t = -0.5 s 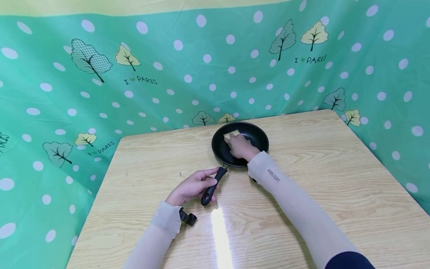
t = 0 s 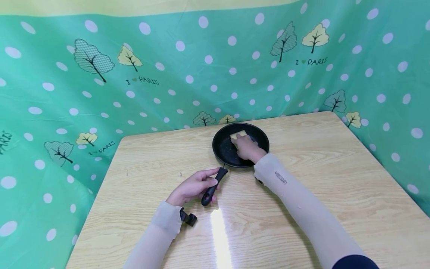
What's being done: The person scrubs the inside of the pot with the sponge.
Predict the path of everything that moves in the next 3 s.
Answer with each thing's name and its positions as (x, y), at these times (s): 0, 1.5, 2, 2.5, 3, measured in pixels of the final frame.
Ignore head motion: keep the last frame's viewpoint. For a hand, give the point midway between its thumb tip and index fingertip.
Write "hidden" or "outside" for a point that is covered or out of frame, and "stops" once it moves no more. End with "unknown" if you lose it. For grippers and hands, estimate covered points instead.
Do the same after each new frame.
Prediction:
yellow sponge: (238, 136) (261, 120) (278, 126) (277, 135) (276, 136)
right hand: (232, 145) (256, 129) (273, 133) (272, 141) (270, 145)

